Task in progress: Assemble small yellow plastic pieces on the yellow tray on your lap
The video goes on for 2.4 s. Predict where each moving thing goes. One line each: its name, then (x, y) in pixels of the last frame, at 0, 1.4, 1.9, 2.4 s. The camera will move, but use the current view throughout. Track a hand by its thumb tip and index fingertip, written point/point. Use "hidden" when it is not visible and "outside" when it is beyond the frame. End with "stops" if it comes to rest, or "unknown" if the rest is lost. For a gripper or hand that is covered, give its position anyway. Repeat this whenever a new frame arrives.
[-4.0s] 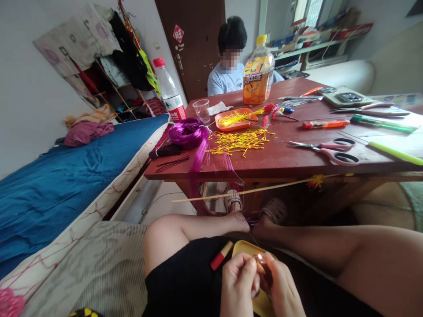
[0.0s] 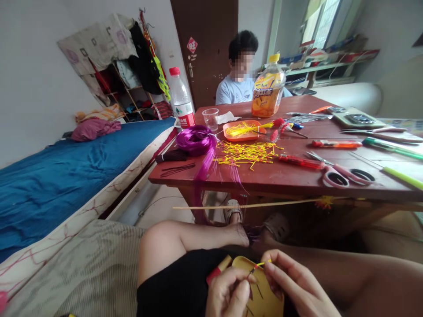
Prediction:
small yellow plastic piece with wire: (260, 265) (174, 219) (180, 216) (208, 222)
left hand: (245, 277)/(259, 281) (175, 221)/(174, 226) (181, 217)/(178, 222) (210, 224)/(209, 228)

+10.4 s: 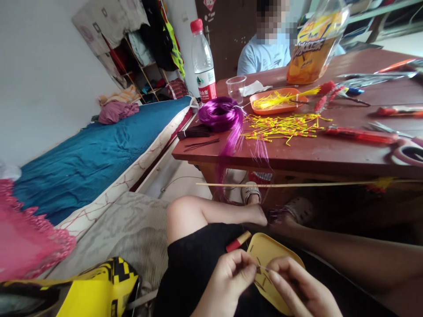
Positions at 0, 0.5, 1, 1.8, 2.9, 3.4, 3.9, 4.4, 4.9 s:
small yellow plastic piece with wire: (260, 268) (256, 268) (257, 270) (258, 279) (257, 276) stops
left hand: (261, 263)/(257, 274) (255, 260)/(254, 274) (253, 260)/(250, 274) (256, 262)/(253, 280) (256, 263)/(253, 283) (258, 266)/(251, 286) (259, 262)/(253, 286) stops

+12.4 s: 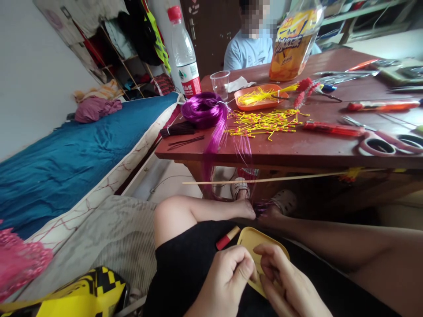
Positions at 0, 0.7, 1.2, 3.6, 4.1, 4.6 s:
small yellow plastic piece with wire: (256, 275) (250, 268) (251, 265) (247, 268) (249, 265) (253, 265)
left hand: (258, 255)/(253, 283) (247, 249)/(245, 275) (247, 250)/(246, 274) (249, 253)/(246, 280) (251, 249)/(248, 275) (252, 248)/(249, 274)
right hand: (266, 272)/(254, 256) (265, 268)/(259, 270) unknown

